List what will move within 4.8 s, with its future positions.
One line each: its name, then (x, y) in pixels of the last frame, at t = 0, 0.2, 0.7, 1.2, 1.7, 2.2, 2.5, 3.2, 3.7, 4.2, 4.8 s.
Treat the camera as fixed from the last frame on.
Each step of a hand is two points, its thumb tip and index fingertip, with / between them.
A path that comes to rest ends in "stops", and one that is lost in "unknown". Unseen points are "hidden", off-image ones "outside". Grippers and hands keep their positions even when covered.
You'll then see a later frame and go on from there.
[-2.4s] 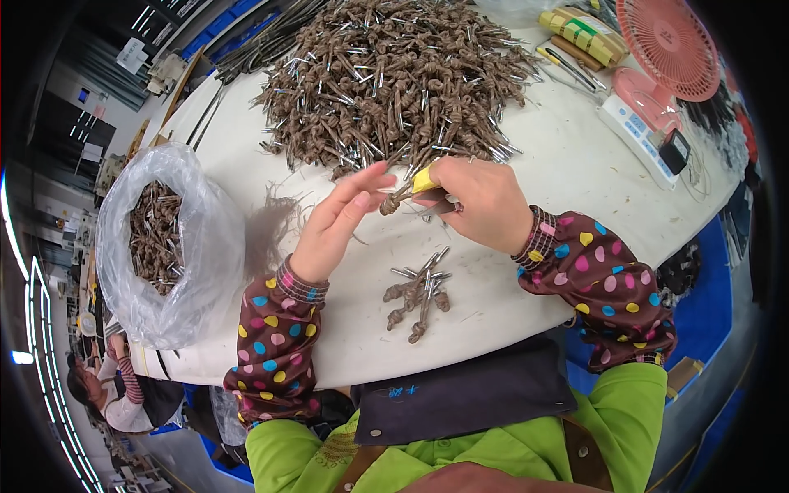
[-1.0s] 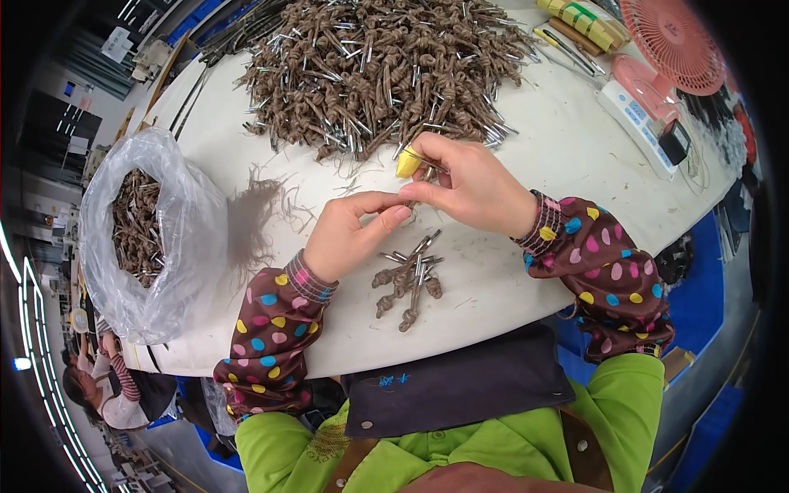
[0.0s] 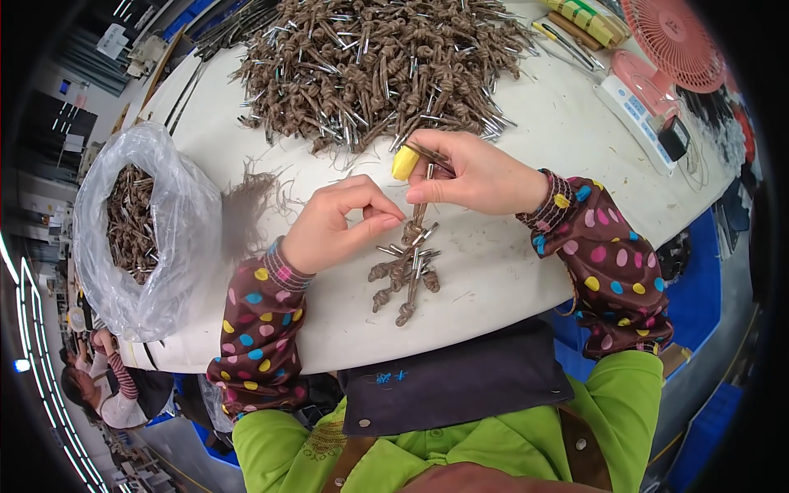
small metal thread snips: (430, 157) (427, 156) (431, 153) (417, 189) (419, 196) (441, 143) (443, 127) (438, 158) (425, 190) (433, 160) (446, 143)
knotted brown cord with metal tips: (419, 210) (415, 210) (374, 181) (382, 185) (378, 187) (397, 176) (399, 160) (406, 173) (437, 223) stops
knotted brown cord with metal tips: hidden hidden hidden hidden hidden hidden hidden hidden hidden (390, 170) (405, 152)
left hand: (391, 221)/(400, 208) (400, 216)/(405, 208) (368, 182)/(367, 178) (379, 189)/(376, 180) (376, 188)/(372, 183) (358, 175)/(355, 166) (348, 183)/(329, 143) (357, 195)/(351, 168) (342, 166)/(341, 148) (373, 184)/(372, 170) (360, 165)/(360, 149)
right hand: (410, 198)/(402, 173) (404, 196)/(397, 176) (414, 161)/(424, 141) (403, 201)/(421, 185) (404, 208)/(413, 186) (409, 165)/(405, 152) (414, 147)/(407, 129) (419, 171)/(419, 148) (411, 206)/(418, 183) (417, 170)/(410, 145) (420, 155)/(414, 148)

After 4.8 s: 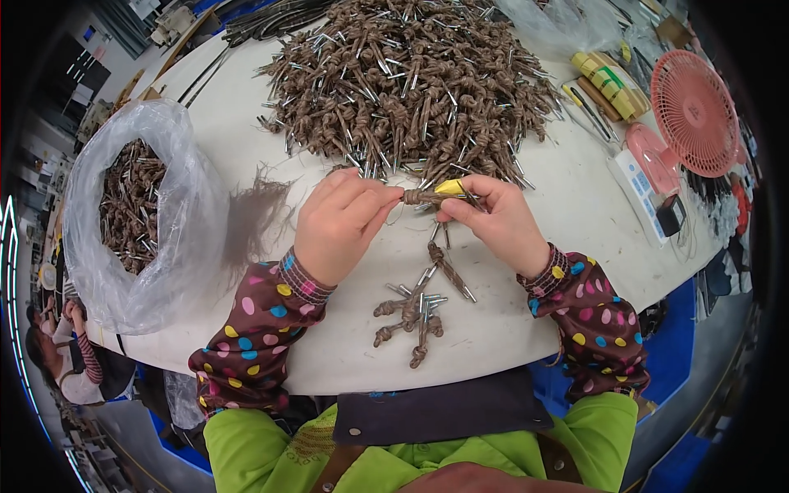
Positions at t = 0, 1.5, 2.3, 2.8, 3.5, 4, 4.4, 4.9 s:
small metal thread snips: (470, 196) (456, 212) (462, 197) (458, 206) (451, 220) (444, 229) (439, 225) (451, 216)
knotted brown cord with metal tips: (430, 197) (426, 208) (430, 196) (430, 206) (430, 244) (431, 253) (412, 217) (421, 223)
left hand: (385, 201)/(390, 187) (387, 195)/(391, 198) (383, 194)/(383, 182) (389, 202)/(398, 193) (401, 216)/(409, 212) (406, 227)/(414, 223) (380, 195)/(380, 187) (399, 223)/(404, 208)
right hand: (444, 203)/(437, 194) (431, 229)/(445, 196) (440, 208)/(448, 202) (431, 212)/(433, 212) (434, 231)/(452, 213) (432, 238)/(455, 222) (427, 242)/(433, 223) (436, 228)/(441, 225)

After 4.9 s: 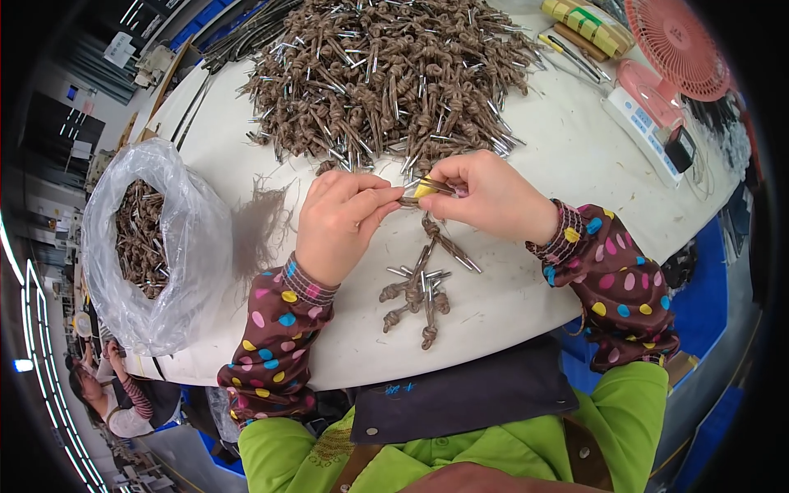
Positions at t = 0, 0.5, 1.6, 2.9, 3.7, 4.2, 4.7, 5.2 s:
small metal thread snips: (441, 189) (440, 185) (435, 178) (456, 154) (442, 169) (436, 186) (433, 203) (434, 206)
knotted brown cord with metal tips: (412, 202) (402, 211) (405, 189) (409, 181) (413, 207) (389, 196) (396, 204) (398, 206)
left hand: (391, 206)/(391, 190) (369, 185)/(375, 186) (392, 194)/(412, 195) (404, 208)/(406, 197) (399, 201)/(403, 202) (383, 195)/(384, 193) (392, 203)/(394, 196) (396, 207)/(398, 202)
right hand: (427, 204)/(434, 200) (429, 197)/(435, 188) (415, 186)/(424, 140) (431, 167)/(431, 123) (418, 186)/(416, 146) (424, 199)/(437, 182) (416, 217)/(437, 204) (416, 221)/(433, 208)

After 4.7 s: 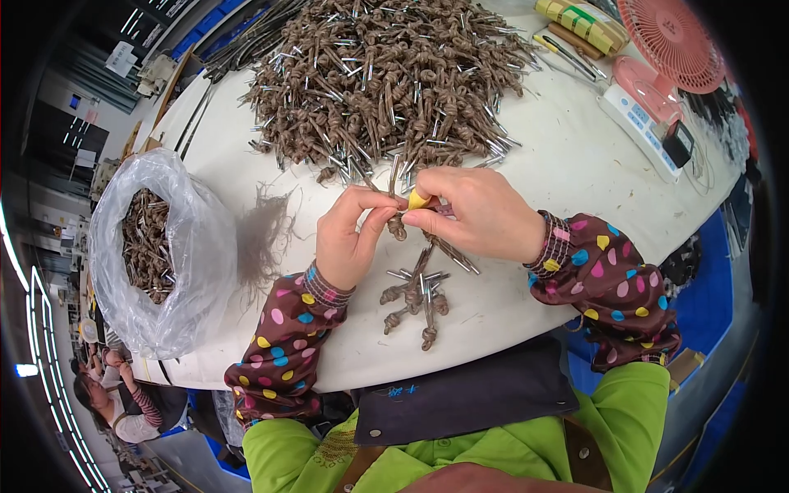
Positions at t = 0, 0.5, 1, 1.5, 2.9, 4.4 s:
small metal thread snips: (429, 206) (430, 210) (430, 175) (455, 151) stops
knotted brown cord with metal tips: (393, 208) (396, 210) (407, 224) (427, 204) stops
left hand: (389, 208)/(391, 200) (394, 212)/(395, 207) (404, 222)/(403, 219) (344, 176)/(336, 156) (371, 189)/(372, 178) (395, 216)/(398, 203)
right hand: (412, 220)/(433, 207) (413, 224)/(430, 211) (406, 192)/(407, 176) (419, 179)/(421, 172) (422, 180)/(416, 179) (428, 168)/(424, 177)

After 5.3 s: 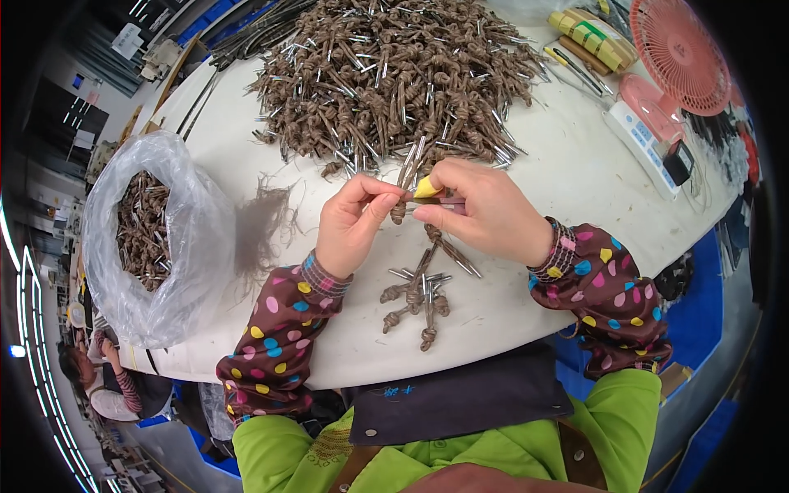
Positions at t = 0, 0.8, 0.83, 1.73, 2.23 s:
small metal thread snips: (435, 201) (438, 199) (438, 199) (448, 183) (454, 171)
knotted brown cord with metal tips: (403, 190) (407, 197) (407, 197) (411, 205) (419, 185)
left hand: (391, 196)/(396, 192) (394, 198)/(400, 196) (395, 198)/(400, 197) (397, 210)/(399, 210) (392, 209)/(392, 172)
right hand: (421, 211)/(435, 193) (426, 211)/(439, 195) (425, 212)/(439, 195) (428, 208)/(423, 166) (436, 182)/(445, 182)

